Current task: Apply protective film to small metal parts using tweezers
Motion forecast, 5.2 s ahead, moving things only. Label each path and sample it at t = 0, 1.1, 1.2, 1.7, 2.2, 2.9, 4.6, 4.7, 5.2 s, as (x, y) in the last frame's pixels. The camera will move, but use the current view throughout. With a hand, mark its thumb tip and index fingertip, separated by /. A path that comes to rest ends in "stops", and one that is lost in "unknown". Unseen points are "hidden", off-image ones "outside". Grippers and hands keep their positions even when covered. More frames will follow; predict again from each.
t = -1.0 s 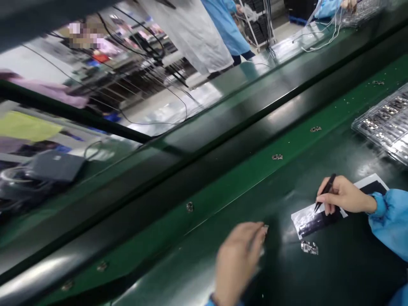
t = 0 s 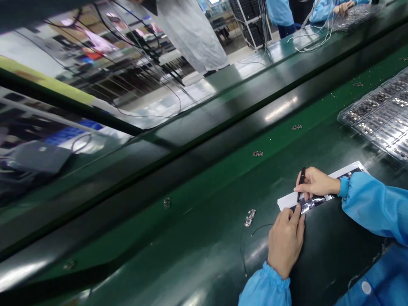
black tweezers: (301, 184) (296, 183) (295, 183) (305, 171) (303, 175) (302, 177) (305, 169) (306, 172) (303, 181)
small metal part: (258, 154) (238, 156) (236, 157) (290, 186) (296, 184) (298, 182) (191, 179) (190, 181) (178, 198)
left hand: (302, 218)/(300, 204) (242, 159)/(244, 157) (242, 156)/(241, 156) (285, 196)/(283, 193) (294, 198)/(292, 190) (294, 197)/(293, 190) (196, 181)/(189, 182) (201, 183)/(195, 183) (303, 221)/(304, 205)
right hand: (291, 194)/(298, 188) (284, 186)/(293, 187) (285, 186)/(293, 187) (294, 175)/(298, 177) (291, 181)/(297, 183) (290, 183)/(296, 184) (294, 177)/(299, 178) (294, 180)/(299, 180) (294, 191)/(300, 188)

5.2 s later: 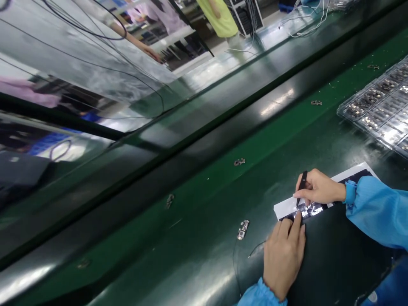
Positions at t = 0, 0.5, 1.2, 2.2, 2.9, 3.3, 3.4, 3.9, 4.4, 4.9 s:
black tweezers: (302, 187) (301, 187) (302, 184) (299, 185) (302, 181) (301, 181) (302, 181) (301, 184) (306, 173) (303, 178)
small metal part: (239, 162) (239, 162) (239, 162) (221, 180) (295, 199) (297, 198) (297, 197) (298, 196) (295, 199) (266, 198)
left hand: (303, 230)/(304, 212) (302, 227)/(300, 212) (302, 231)/(301, 213) (220, 182)/(224, 182) (296, 206)/(292, 199) (296, 207)/(292, 199) (296, 207)/(292, 199) (294, 205)/(290, 202) (291, 205)/(287, 203) (258, 197)/(261, 197)
right hand: (291, 200)/(299, 195) (291, 202)/(299, 195) (290, 197)/(299, 192) (287, 189)/(296, 189) (289, 192)/(296, 190) (288, 192)/(296, 190) (288, 191)/(296, 190) (290, 191)/(295, 190) (294, 179)/(298, 179) (293, 185)/(297, 184)

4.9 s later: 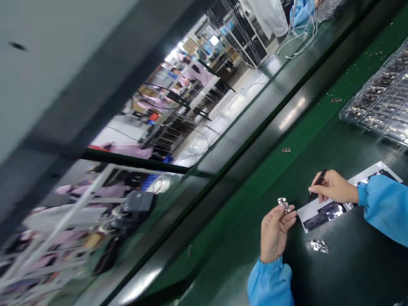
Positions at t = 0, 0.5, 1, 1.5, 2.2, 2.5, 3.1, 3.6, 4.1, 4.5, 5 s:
small metal part: (284, 205) (226, 209) (204, 236) stops
small metal part: (286, 150) (286, 150) (286, 150) (286, 150) (286, 150) (286, 150) (286, 150) (259, 180) (251, 171) (305, 197) (305, 202)
left hand: (284, 203)/(286, 204) (237, 197)/(235, 198) (325, 224)/(323, 209) (325, 222)/(323, 207) (325, 222)/(323, 208) (325, 222)/(323, 207) (328, 226)/(326, 212) (260, 188)/(264, 177) (254, 173)/(257, 173) (302, 206)/(300, 201) (313, 206)/(310, 200)
right hand: (309, 190)/(314, 189) (307, 192)/(313, 191) (311, 197)/(317, 192) (311, 199)/(318, 193) (310, 198)/(318, 192) (310, 199)/(318, 193) (309, 197)/(318, 192) (307, 193)/(315, 192) (306, 191)/(312, 190) (307, 178)/(315, 181) (307, 190)/(314, 190)

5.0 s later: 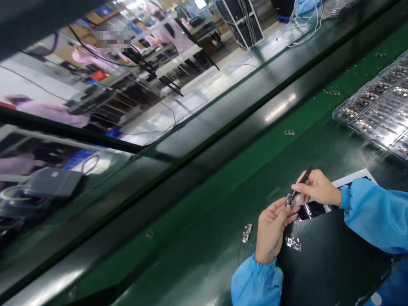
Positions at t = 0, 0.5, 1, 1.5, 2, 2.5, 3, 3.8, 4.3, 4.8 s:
small metal part: (290, 201) (281, 198) (279, 200) (291, 203) (288, 203) (279, 204) (291, 202) (299, 198) (300, 197) (295, 202)
left hand: (293, 206)/(290, 199) (286, 204)/(285, 199) (282, 204)/(280, 201) (294, 207)/(291, 202) (293, 206)/(294, 198) (288, 209)/(288, 206) (298, 209)/(297, 202) (298, 210)/(294, 204) stops
right hand: (289, 188)/(297, 189) (291, 184)/(299, 187) (293, 182)/(299, 185) (293, 187)/(301, 189) (292, 190)/(300, 191) (295, 185)/(302, 186) (291, 194)/(300, 192) (288, 195)/(299, 192) (288, 195)/(297, 194) (290, 201)/(298, 197)

